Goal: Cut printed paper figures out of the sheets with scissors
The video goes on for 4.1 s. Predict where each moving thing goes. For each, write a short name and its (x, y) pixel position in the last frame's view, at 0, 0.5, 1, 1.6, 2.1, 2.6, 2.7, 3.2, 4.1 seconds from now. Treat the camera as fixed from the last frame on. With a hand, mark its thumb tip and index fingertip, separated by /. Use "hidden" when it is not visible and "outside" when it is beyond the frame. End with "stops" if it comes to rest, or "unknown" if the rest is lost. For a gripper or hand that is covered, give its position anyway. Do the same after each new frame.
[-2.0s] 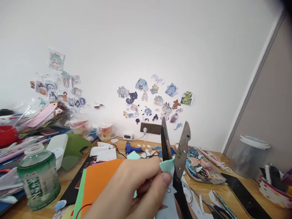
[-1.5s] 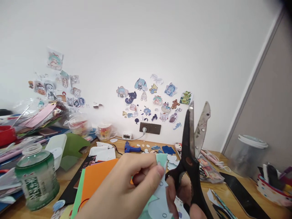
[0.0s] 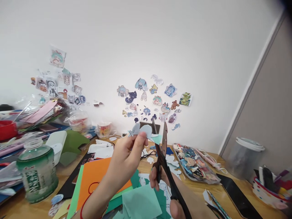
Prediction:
black-handled scissors: (162, 158) (159, 162) (158, 164) (160, 171) (158, 172) (162, 179) (161, 179) (158, 177) (162, 176)
printed paper figure with mint backing: (145, 132) (147, 136) (146, 136) (146, 143) (144, 144) (148, 151) (148, 151) (141, 150) (146, 158)
left hand: (144, 133)/(144, 150) (147, 137)/(137, 158) (145, 138)/(134, 159) (146, 146)/(134, 167) (145, 149)/(132, 171) (147, 157)/(133, 177) (147, 156)/(133, 177) (143, 155)/(128, 177) (144, 158)/(129, 181)
right hand: (175, 208)/(153, 180) (176, 211)/(152, 201) (171, 206)/(155, 210) outside/(152, 207) (160, 213)/(163, 213) outside/(150, 211) (152, 216)/(153, 213) outside/(165, 218) outside/(160, 212)

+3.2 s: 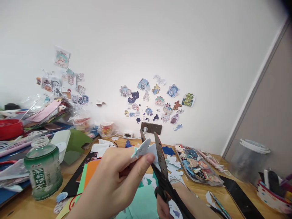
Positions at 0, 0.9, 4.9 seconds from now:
printed paper figure with mint backing: (147, 150) (152, 158) (149, 197)
left hand: (148, 156)/(134, 177) (150, 159)/(136, 181) (153, 165)/(140, 184)
right hand: outside/(170, 218) outside/(165, 213) unknown

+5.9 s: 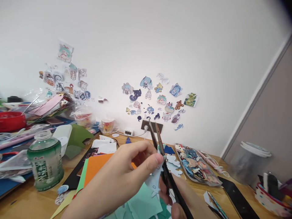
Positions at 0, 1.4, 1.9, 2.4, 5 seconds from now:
black-handled scissors: (165, 167) hidden (165, 164) (162, 165) (172, 156)
printed paper figure with mint backing: (154, 178) (157, 160) (156, 160) (151, 164) (152, 151)
left hand: (160, 153)/(155, 170) (164, 151)/(162, 166) (162, 151)/(158, 166) (153, 153)/(150, 165) (158, 143)/(153, 155)

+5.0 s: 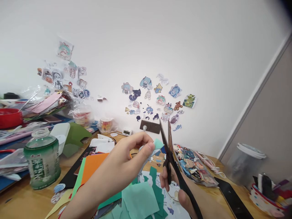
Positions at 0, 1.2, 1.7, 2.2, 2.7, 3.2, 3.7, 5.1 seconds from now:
black-handled scissors: (170, 155) hidden (166, 167) (164, 165) (178, 156) (207, 150) (230, 156) (166, 154)
printed paper figure with mint backing: (151, 150) (154, 170) (152, 171) (147, 173) (150, 172) (168, 167) (165, 155) (150, 142)
left hand: (156, 142)/(151, 154) (163, 151)/(157, 165) (160, 152)/(154, 165) (156, 152)/(149, 167) (163, 155)/(153, 168) (174, 167)/(168, 176) (178, 158)/(171, 169) (161, 140)/(158, 151)

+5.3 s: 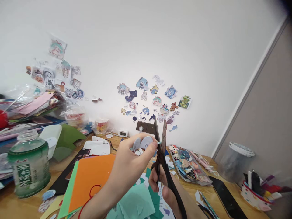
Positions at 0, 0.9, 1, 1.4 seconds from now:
black-handled scissors: (161, 155) (158, 157) (157, 157) (156, 161)
printed paper figure with mint backing: (144, 144) (142, 145) (141, 145) (137, 143)
left hand: (156, 141)/(155, 150) (152, 145)/(148, 155) (152, 144)/(147, 155) (149, 145)/(141, 156)
right hand: (163, 187)/(155, 183) (154, 189)/(155, 187) (154, 188)/(155, 188) (155, 188)/(158, 190)

